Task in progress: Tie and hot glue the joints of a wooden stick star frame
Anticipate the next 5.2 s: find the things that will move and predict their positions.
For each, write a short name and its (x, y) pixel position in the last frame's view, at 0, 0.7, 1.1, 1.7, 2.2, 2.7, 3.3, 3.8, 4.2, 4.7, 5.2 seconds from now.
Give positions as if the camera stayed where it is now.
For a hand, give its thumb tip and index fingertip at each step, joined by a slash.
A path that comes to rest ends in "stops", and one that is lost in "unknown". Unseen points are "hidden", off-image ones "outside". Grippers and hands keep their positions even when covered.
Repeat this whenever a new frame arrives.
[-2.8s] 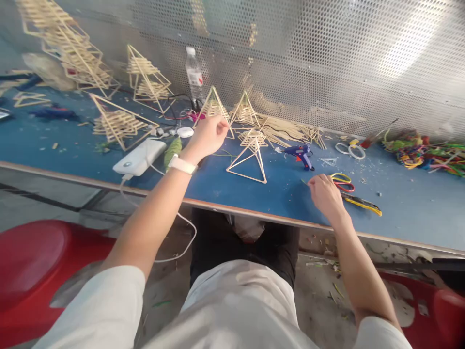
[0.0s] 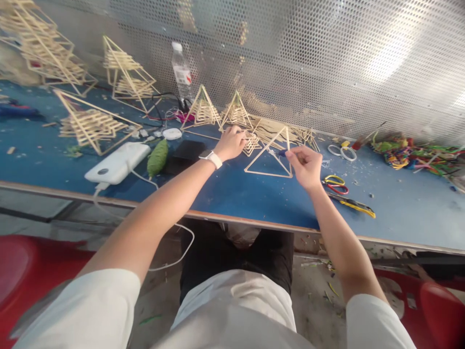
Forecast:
wooden stick star frame: (248, 142) (257, 165) (258, 178) (262, 180) (259, 182) (263, 183) stops
open wooden stick pyramid frame: (273, 156) (328, 144) (325, 158) (325, 154) stops
left hand: (245, 140)/(247, 139) (253, 165)/(252, 165) (257, 174)/(255, 175) (264, 177)/(256, 178) (263, 172)/(258, 176) (265, 172)/(266, 175) stops
right hand: (287, 151)/(287, 156) (339, 142)/(339, 144) (340, 147)/(342, 149) (287, 163)/(289, 162) (270, 173)/(274, 174) (272, 171)/(273, 172) (276, 176)/(275, 177) (273, 172)/(273, 174) (280, 171)/(279, 173) (275, 173)/(274, 174) (272, 173)/(271, 174)

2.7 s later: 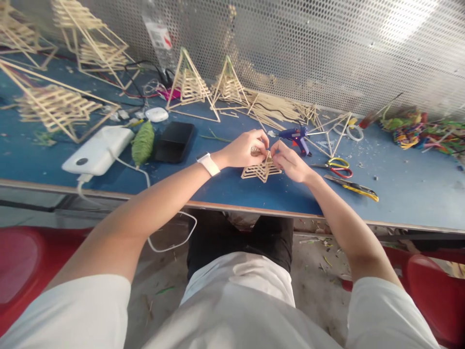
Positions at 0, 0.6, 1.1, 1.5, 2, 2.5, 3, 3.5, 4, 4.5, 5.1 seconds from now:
left hand: (265, 157)/(266, 160) (264, 156)/(264, 161) (266, 157)/(264, 159) (266, 156)/(266, 158) (265, 156)/(267, 158) (266, 159)/(267, 158) (267, 158)/(266, 161) (269, 153)/(269, 154) (271, 153)/(272, 154) stops
right hand: (272, 156)/(274, 156) (276, 161)/(275, 161) (273, 157)/(274, 158) (281, 155)/(280, 157) (275, 157)/(274, 158) (272, 158)/(271, 158) (272, 158)/(272, 159) (273, 157)/(273, 154) (282, 151)/(281, 137) (283, 155)/(282, 139) (283, 147)/(284, 138)

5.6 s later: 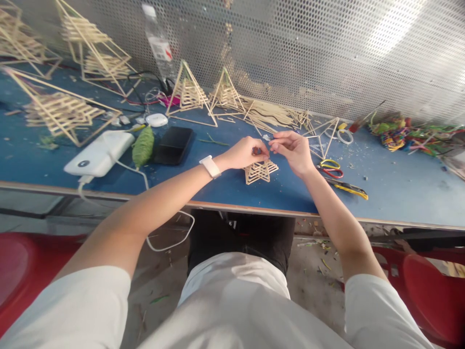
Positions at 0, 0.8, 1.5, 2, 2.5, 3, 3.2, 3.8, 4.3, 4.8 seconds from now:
left hand: (269, 159)/(269, 158) (267, 157)/(266, 157) (267, 155)/(268, 155) (272, 158)/(266, 147) (271, 160)/(268, 147) (270, 161)/(272, 144) (270, 161)/(270, 144) (268, 161)/(268, 143) (264, 160)/(273, 147) (264, 160)/(273, 150)
right hand: (273, 146)/(274, 137) (266, 159)/(269, 153) (268, 158)/(271, 149) (269, 157)/(267, 144) (267, 156)/(268, 141) (267, 155)/(272, 142) (269, 156)/(277, 153) (269, 161)/(272, 160) stops

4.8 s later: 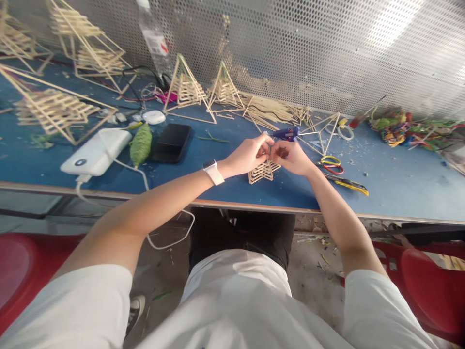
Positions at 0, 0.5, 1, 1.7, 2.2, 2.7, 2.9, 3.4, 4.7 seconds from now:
left hand: (264, 157)/(273, 147) (266, 156)/(273, 147) (266, 157)/(272, 150) (266, 156)/(273, 151) (267, 156)/(269, 147) (268, 156)/(267, 147) (268, 156)/(267, 147) (268, 156)/(267, 147) (267, 155)/(268, 155)

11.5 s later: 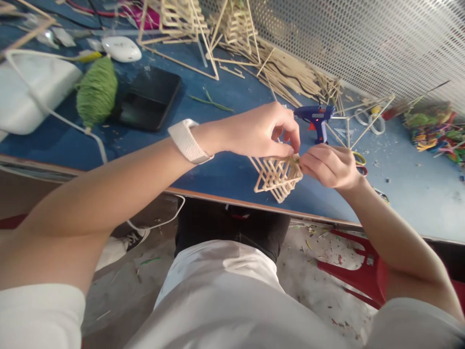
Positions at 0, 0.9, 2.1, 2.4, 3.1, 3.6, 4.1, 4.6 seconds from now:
left hand: (293, 153)/(292, 154) (295, 160)/(294, 161) (283, 158)/(283, 157) (282, 158)/(282, 158) (281, 159)/(285, 160) (278, 157)/(280, 159) (278, 158)/(280, 160) (285, 158)/(285, 163)

